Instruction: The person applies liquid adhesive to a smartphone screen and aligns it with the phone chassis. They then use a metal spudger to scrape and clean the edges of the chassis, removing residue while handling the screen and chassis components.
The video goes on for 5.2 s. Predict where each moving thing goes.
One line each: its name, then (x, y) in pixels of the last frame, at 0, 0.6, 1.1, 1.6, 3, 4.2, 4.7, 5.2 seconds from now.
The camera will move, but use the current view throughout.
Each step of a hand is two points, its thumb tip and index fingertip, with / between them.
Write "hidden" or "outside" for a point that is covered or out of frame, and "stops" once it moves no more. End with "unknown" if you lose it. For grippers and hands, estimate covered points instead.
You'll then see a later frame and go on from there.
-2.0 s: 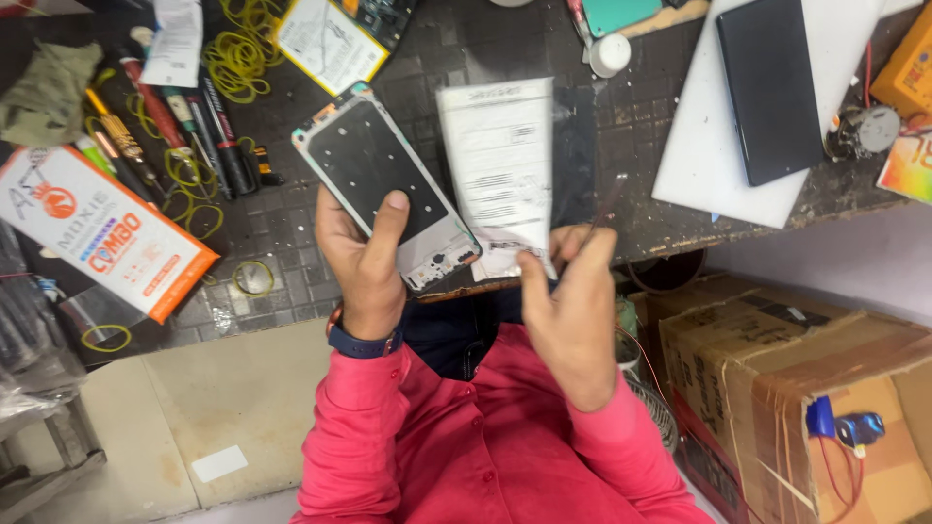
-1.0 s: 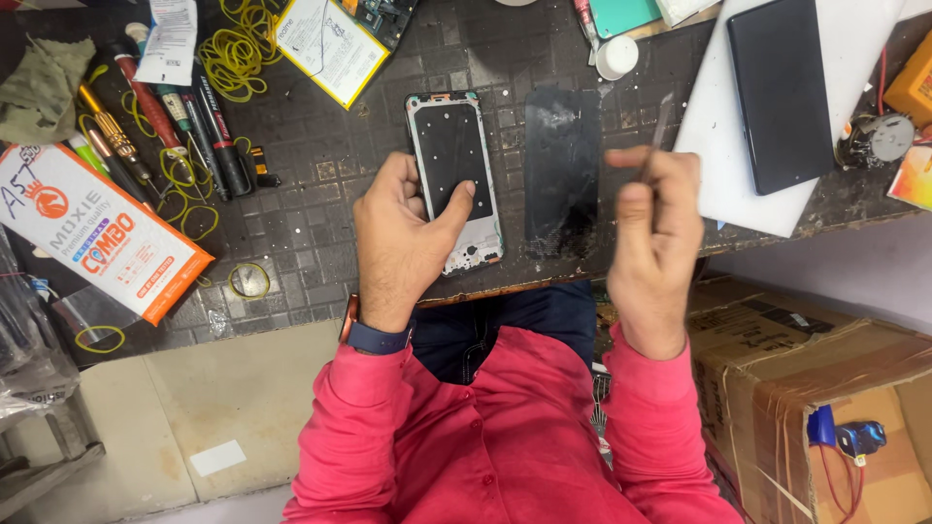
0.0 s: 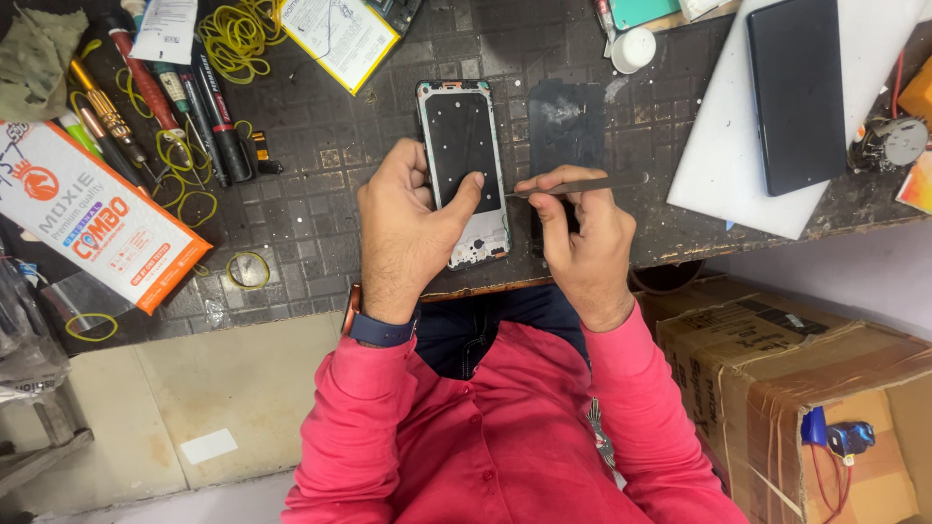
smartphone chassis: (463, 172) (463, 171) (466, 169) (466, 168) (468, 216) stops
metal tweezers: (561, 188) (551, 172) (567, 193) (564, 196) (583, 198) (559, 189) (563, 191) (558, 180)
left hand: (476, 174)/(454, 170) (476, 173)/(454, 167) (475, 171)/(453, 166) (477, 170)/(455, 164) (481, 216)/(441, 164) stops
right hand: (542, 190)/(552, 180) (525, 177)/(530, 169) (525, 184)/(532, 176) (525, 186)/(533, 176) (544, 200)/(542, 192) (519, 186)/(525, 181) stops

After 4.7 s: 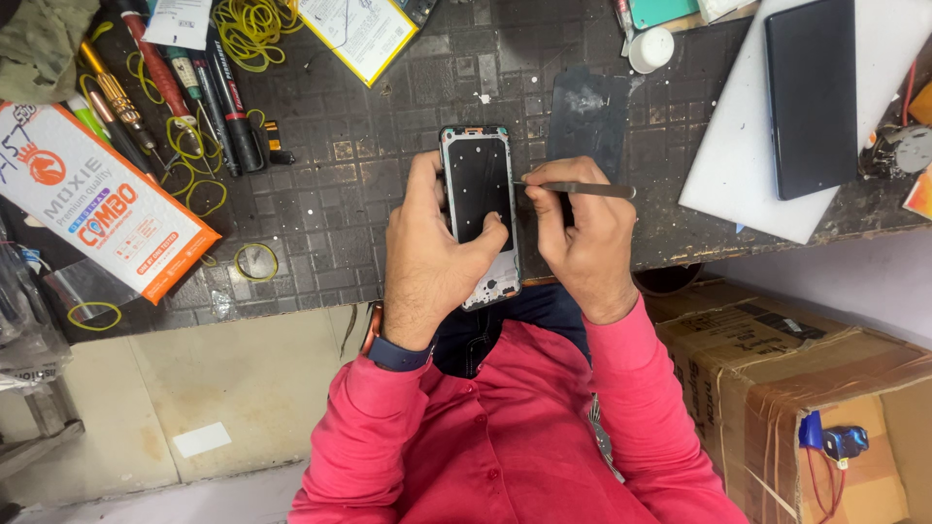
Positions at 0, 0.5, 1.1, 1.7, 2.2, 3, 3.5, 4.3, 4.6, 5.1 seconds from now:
smartphone chassis: (481, 215) (482, 214) (482, 213) (480, 212) (481, 211) (483, 213) (484, 215) (504, 255) (491, 215) (471, 200)
metal tweezers: (577, 188) (572, 177) (567, 175) (565, 180) (595, 151) (584, 167) (588, 168) (578, 214) (570, 163) (556, 140)
left hand: (494, 214)/(460, 162) (494, 211)/(461, 155) (493, 210)/(463, 149) (494, 208)/(462, 145) (494, 210)/(461, 151) (497, 211)/(464, 152) (496, 212)/(464, 153) (515, 240)/(487, 180) (501, 210)/(466, 144) (483, 193)/(448, 129)
right hand: (534, 184)/(538, 179) (534, 181)/(538, 175) (536, 182)/(534, 177) (532, 180)/(528, 176) (552, 176)/(547, 170) (550, 173)/(555, 163) (548, 175)/(556, 164) (555, 209)/(556, 198) (543, 168)/(548, 157) (527, 141)/(530, 135)

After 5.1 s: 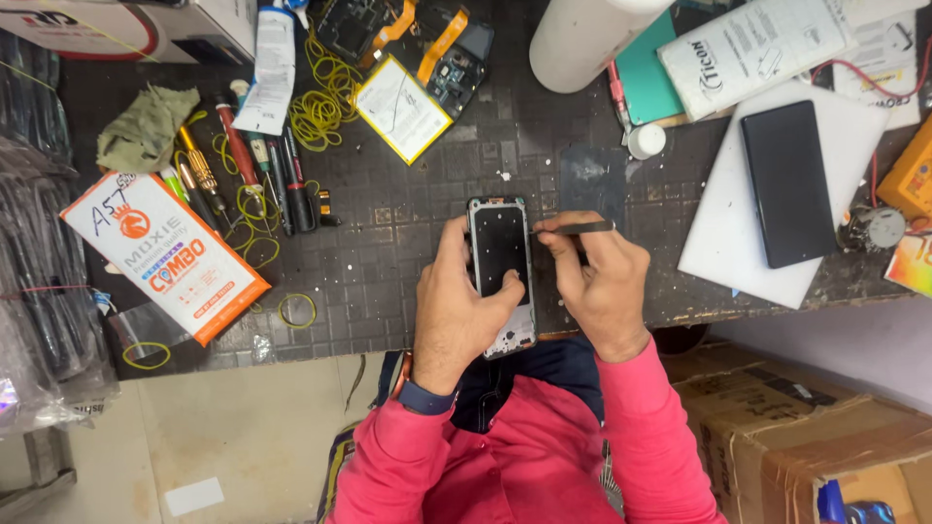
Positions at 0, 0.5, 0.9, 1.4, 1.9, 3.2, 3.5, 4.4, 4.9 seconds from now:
metal tweezers: (575, 229) (581, 235) (577, 224) (595, 224) (592, 224) (629, 211) stops
black flexible sheet: (593, 189) (593, 189) (593, 189) (593, 189) (593, 189) (590, 219) (569, 255) (564, 266) (572, 248)
right hand: (550, 228)/(553, 223) (552, 229)/(554, 225) (549, 227)/(554, 220) (560, 229)/(570, 217) (560, 231)/(571, 218) (577, 282)/(613, 243) (546, 335)/(575, 281) (580, 342)/(588, 296) (575, 336)/(596, 283)

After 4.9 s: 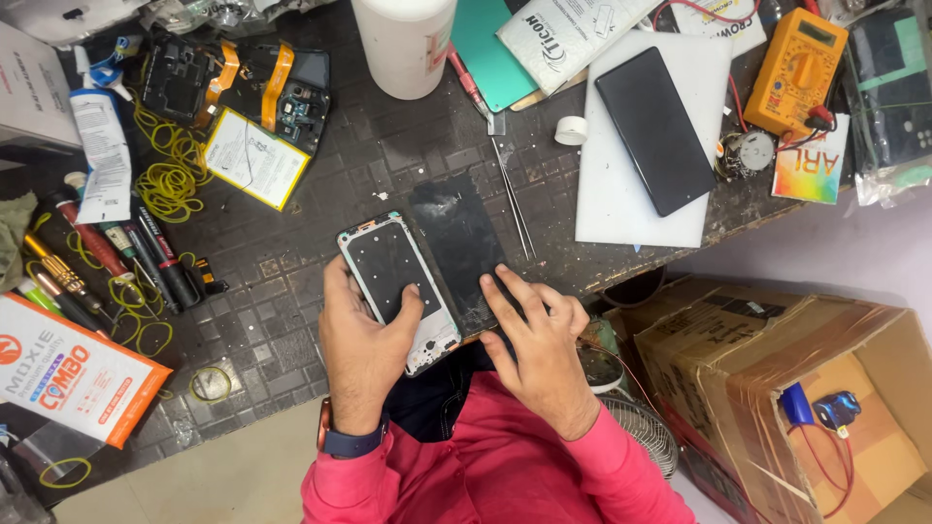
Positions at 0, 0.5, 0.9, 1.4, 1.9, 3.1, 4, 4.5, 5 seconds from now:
black flexible sheet: (462, 252) (459, 251) (461, 253) (458, 255) (459, 255) (457, 256) (456, 254) (453, 213) (440, 194)
right hand: (485, 336)/(486, 280) (482, 335)/(483, 280) (480, 334)/(482, 279) (475, 338)/(474, 282) (474, 338)/(472, 283) (474, 338)/(471, 282) (473, 339)/(472, 282) (452, 307)/(460, 245) (447, 260)/(466, 212)

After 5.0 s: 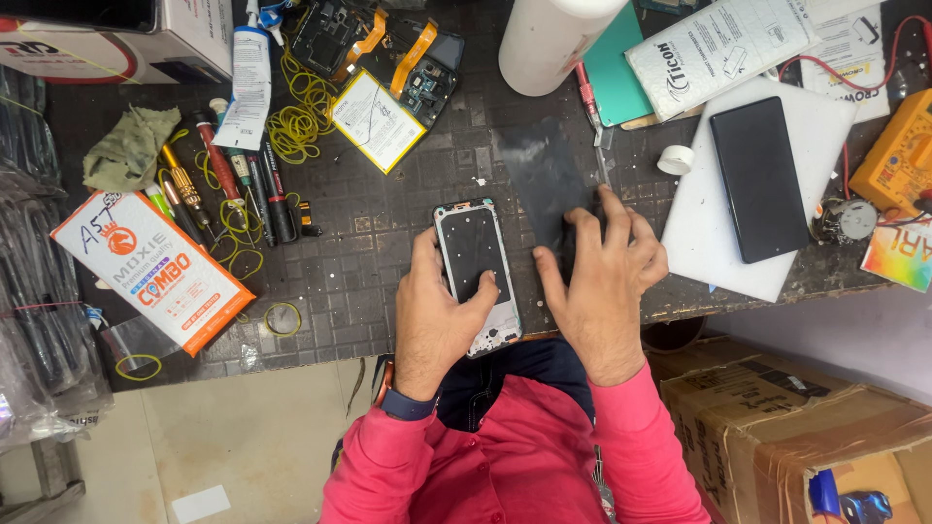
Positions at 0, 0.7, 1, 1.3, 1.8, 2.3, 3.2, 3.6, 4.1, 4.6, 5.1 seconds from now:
white Ticon box: (721, 51) (721, 51) (721, 51) (721, 51) (721, 51) (725, 50) (740, 163) stops
metal tweezers: (603, 175) (603, 175) (603, 175) (603, 175) (603, 175) (603, 175) (603, 175) (596, 254) (678, 286) (728, 292) (680, 292)
black flexible sheet: (548, 189) (546, 223) (541, 226) (546, 236) (576, 201) stops
right hand: (542, 254)/(573, 212) (544, 278)/(592, 228) (544, 279)/(583, 243) (543, 288)/(589, 258) (664, 146)/(707, 122) (693, 100)/(714, 76) (631, 299)/(652, 278) (611, 295)/(633, 264) (675, 348)/(674, 315) (718, 352)/(731, 300) (691, 347)/(729, 284)

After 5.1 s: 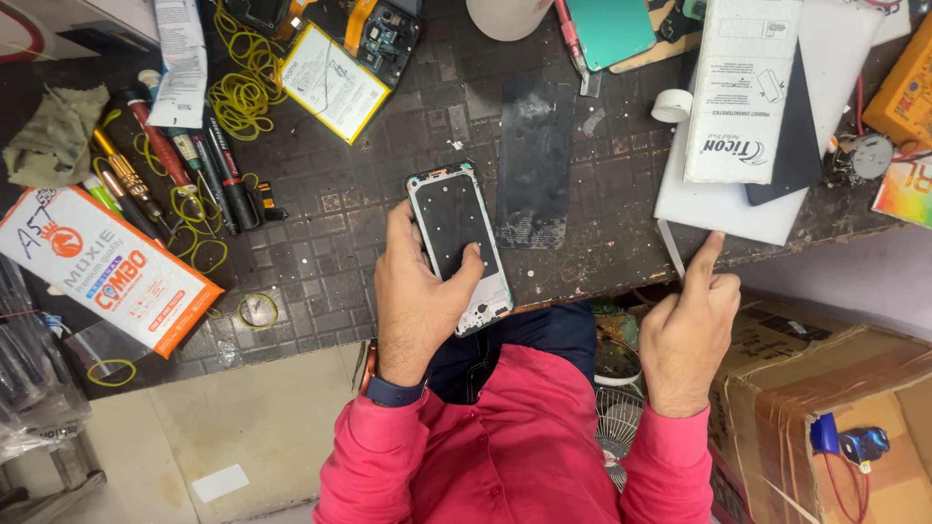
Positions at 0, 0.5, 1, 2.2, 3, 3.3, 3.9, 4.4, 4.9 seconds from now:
smartphone chassis: (460, 247) (456, 245) (453, 244) (451, 230) stops
metal tweezers: (671, 250) (669, 262) hidden (536, 224) (511, 265) (516, 264) (478, 256) (471, 266) (470, 240)
black flexible sheet: (534, 164) (534, 164) (532, 128) (567, 129) stops
left hand: (472, 246)/(422, 197) (469, 243)/(420, 196) (465, 241)/(417, 197) (459, 227)/(427, 187) (467, 227)/(431, 183) stops
right hand: (683, 299)/(723, 231) (654, 278)/(645, 269) (570, 178)/(635, 148) (556, 244)/(574, 230) (541, 266)/(556, 259) (542, 267)/(557, 259) (524, 249)/(527, 243) (528, 265)/(528, 258) (513, 227)/(514, 221)

